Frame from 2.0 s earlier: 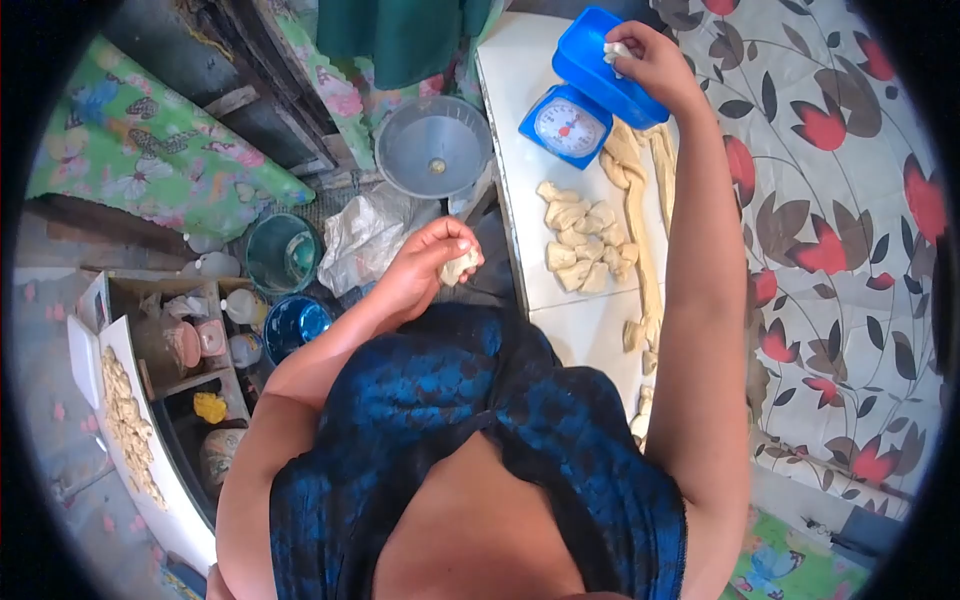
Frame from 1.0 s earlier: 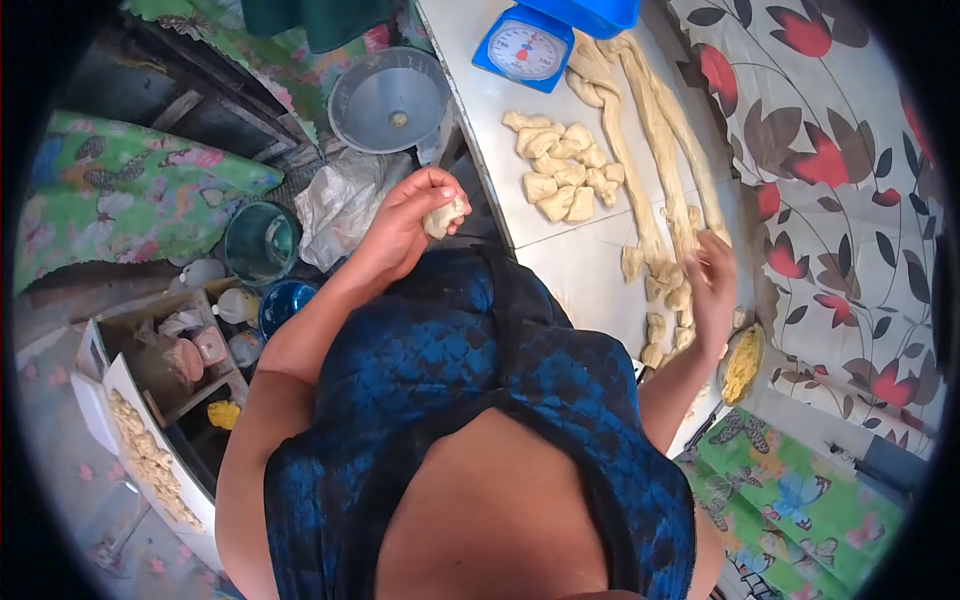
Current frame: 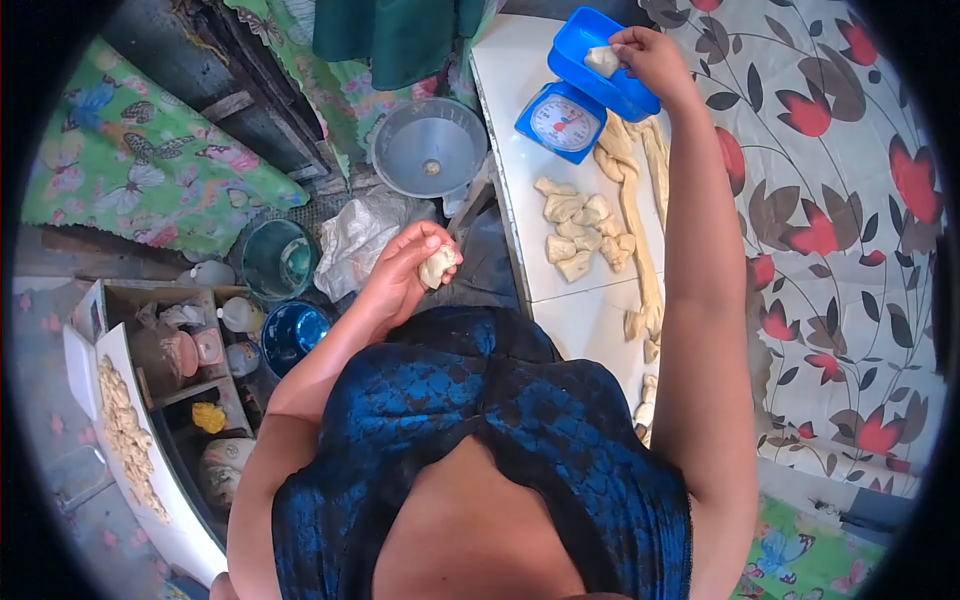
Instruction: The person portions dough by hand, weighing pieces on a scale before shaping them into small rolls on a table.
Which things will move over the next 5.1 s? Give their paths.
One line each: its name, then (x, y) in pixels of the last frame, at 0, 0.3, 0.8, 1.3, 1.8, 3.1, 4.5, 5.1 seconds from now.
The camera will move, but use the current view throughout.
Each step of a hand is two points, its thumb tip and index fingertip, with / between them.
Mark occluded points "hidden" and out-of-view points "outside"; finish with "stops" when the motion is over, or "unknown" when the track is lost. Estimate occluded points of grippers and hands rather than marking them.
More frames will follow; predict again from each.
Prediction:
lump of pale dough: (437, 267) (443, 267) (480, 268) (484, 276) (447, 260) (504, 289) (441, 271) (457, 266)
small dough piece: (573, 265) (573, 265) (573, 265) (573, 265) (573, 265) (573, 265) (612, 53) (608, 68)
left hand: (437, 240)/(445, 244) (442, 255)/(450, 241) (478, 267)/(483, 230) (480, 273)/(486, 261) (448, 248)/(452, 241) (529, 309)/(529, 301) (462, 229)/(463, 248) (482, 230)/(480, 245)
right hand: (617, 49)/(613, 43) (642, 41)/(644, 27) (479, 288)/(466, 250) (491, 287)/(486, 266) (611, 64)/(610, 33) (690, 261)/(692, 258) (621, 52)/(621, 46) (662, 51)/(658, 44)

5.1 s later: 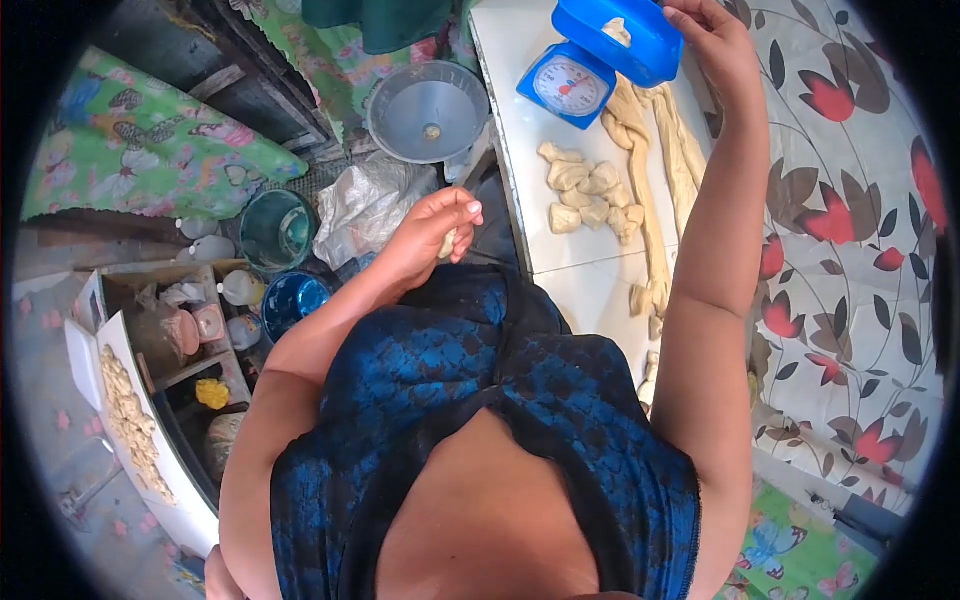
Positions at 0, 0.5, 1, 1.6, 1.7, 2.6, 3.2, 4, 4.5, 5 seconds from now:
lump of pale dough: (449, 243) (449, 243) (442, 247) (473, 219) (477, 225) (447, 252) (441, 244) (447, 244) (438, 252) (457, 250)
small dough piece: (617, 31) (617, 31) (618, 21) (534, 219) (536, 235) (650, 20) (615, 26) (615, 23) (716, 45) hidden
left hand: (476, 204)/(474, 220) (476, 204)/(474, 222) (470, 207)/(469, 224) (509, 221)/(521, 197) (510, 232)/(517, 219) (464, 223)/(469, 219) (454, 209)/(460, 219) (464, 215)/(470, 216) (456, 220)/(465, 222) (475, 217)/(477, 231)
right hand: (677, 17)/(673, 9) (644, 24)/(643, 10) (605, 21)/(616, 8) (512, 238)/(520, 212) (521, 248)/(523, 230) (657, 20)/outside (645, 11)/outside (620, 36)/(618, 5) (696, 35)/(705, 19) (611, 234)/(622, 219)

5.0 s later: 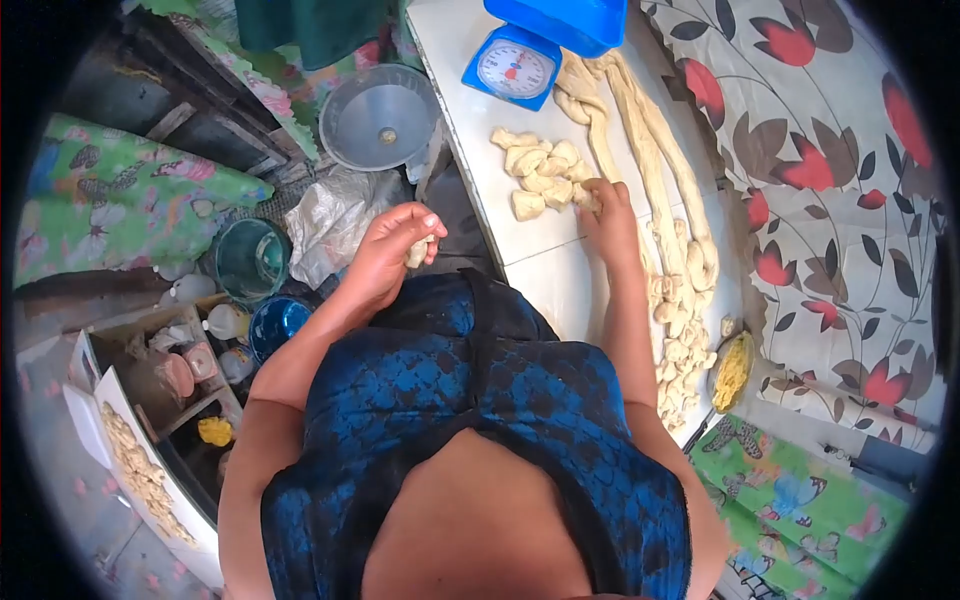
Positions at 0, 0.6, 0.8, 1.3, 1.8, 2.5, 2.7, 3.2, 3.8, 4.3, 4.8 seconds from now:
lump of pale dough: (418, 252) (399, 257) (380, 254) (384, 258) (387, 261) (380, 268) (403, 266) (506, 247) (486, 258) (451, 276) (419, 270)
small dough piece: (588, 199) outside outside (561, 2) (561, 2) outside (634, 104) (559, 259) (548, 272) hidden hidden
left hand: (431, 216)/(436, 229) (408, 219)/(417, 233) (383, 216)/(394, 229) (388, 220)/(397, 234) (393, 222)/(403, 236) (389, 236)/(405, 231) (422, 239)/(437, 225) (540, 263)/(542, 242) (511, 268)/(510, 265) (467, 259)/(480, 261) (434, 236)/(442, 258)
right hand: (580, 210)/(588, 193) outside outside outside outside outside (644, 94)/(631, 65) (565, 260)/(561, 240) (531, 274)/(529, 256) (690, 267)/(697, 272) (642, 112)/(659, 97)

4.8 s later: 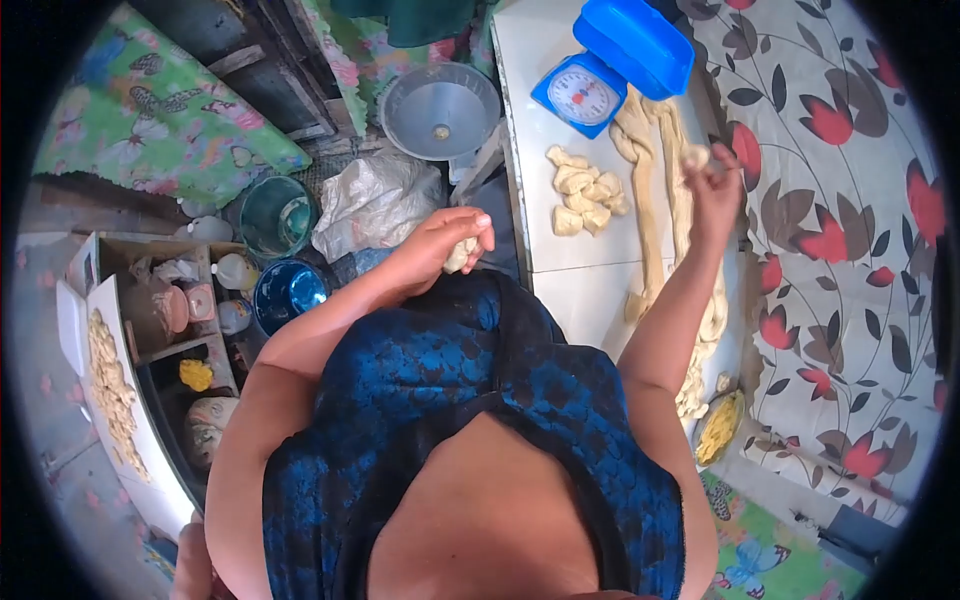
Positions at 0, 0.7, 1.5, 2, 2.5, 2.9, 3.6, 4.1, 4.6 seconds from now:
lump of pale dough: (461, 252) (450, 250) (451, 245) (450, 247) (451, 248) (460, 247) (440, 241) stops
small dough piece: (696, 157) (629, 40) (631, 39) (628, 30) (754, 275) hidden hidden hidden hidden
small dough piece: (595, 217) (595, 217) (595, 217) (595, 217) (595, 217) (595, 216) (646, 34) (632, 41) (632, 41)
left hand: (484, 224)/(485, 246) (481, 219)/(480, 235) (487, 212)/(487, 233) (485, 215)/(485, 235) (482, 215)/(483, 235) (495, 218)/(492, 236) (473, 205)/(473, 223) unknown
right hand: (688, 160)/(705, 150) (640, 31)/(639, 27) (652, 29)/(659, 19) (631, 39)/(638, 13) (792, 251)/(797, 246) (600, 237)/(605, 214) (650, 32)/(659, 28) (662, 20)/(665, 18) (663, 30)/(667, 23)

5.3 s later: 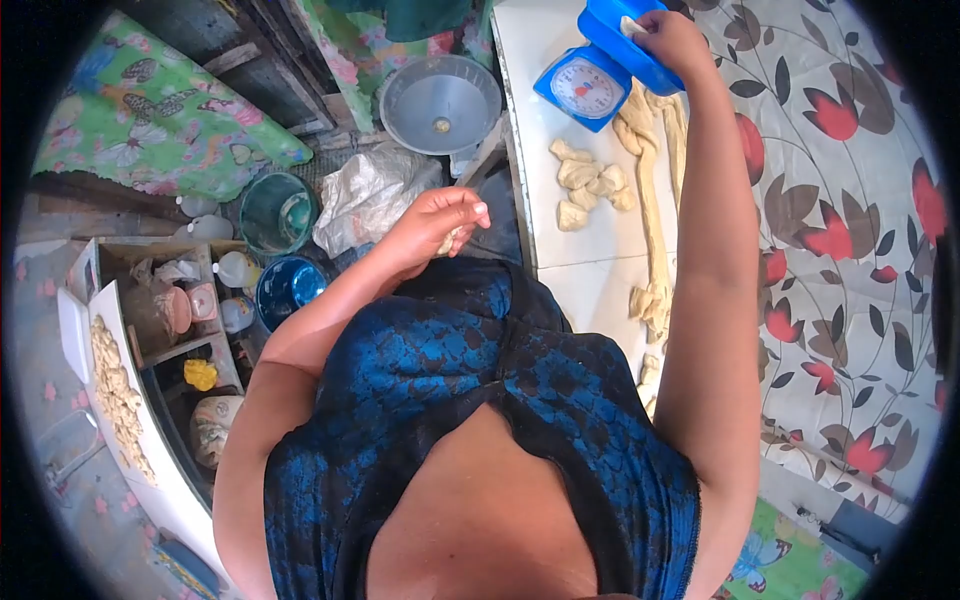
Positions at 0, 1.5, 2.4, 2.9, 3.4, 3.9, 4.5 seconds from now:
lump of pale dough: (450, 240) (475, 236) (465, 250) (455, 245) (459, 238) (463, 232) (463, 224)
small dough piece: (633, 28) (707, 260) hidden hidden hidden hidden hidden
small dough piece: (571, 216) (571, 216) (688, 48) (623, 24) (623, 24) (623, 24) outside
left hand: (482, 206)/(481, 225) (499, 231)/(505, 229) (490, 222)/(501, 225) (481, 217)/(493, 220) unknown
right hand: (644, 44)/(648, 29) (699, 250)/(699, 257) (685, 59)/(698, 41) (642, 13)/(644, 9) (650, 23)/(646, 2) (630, 15)/outside (642, 2)/outside

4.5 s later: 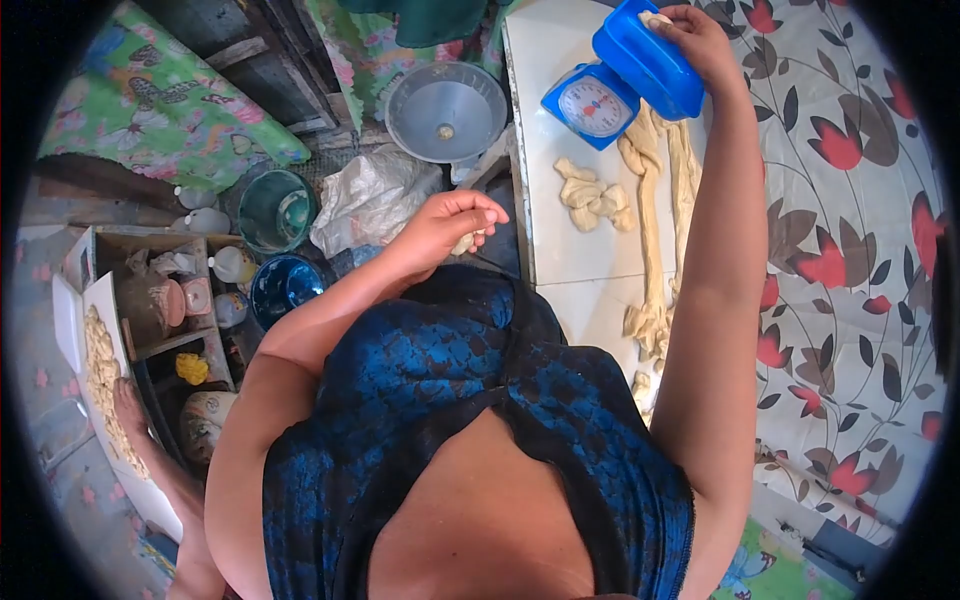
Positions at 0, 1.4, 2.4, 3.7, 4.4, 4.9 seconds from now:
lump of pale dough: (465, 242) (462, 235) (445, 242) (451, 236) (476, 245) (448, 230)
small dough piece: hidden (648, 57) (648, 57) (755, 123) hidden hidden
small dough piece: hidden hidden (623, 223) (623, 223) (623, 223) (661, 223)
left hand: (495, 216)/(504, 222) (482, 216)/(498, 201) (464, 208)/(478, 209) (469, 203)/(482, 208) (500, 215)/(507, 222) (467, 197)/(477, 202)
right hand: (658, 25)/(665, 22) (532, 189)/(522, 155) (668, 37)/(671, 36) (766, 128)/(767, 114) (695, 294)/(699, 282) (658, 225)/(660, 209)

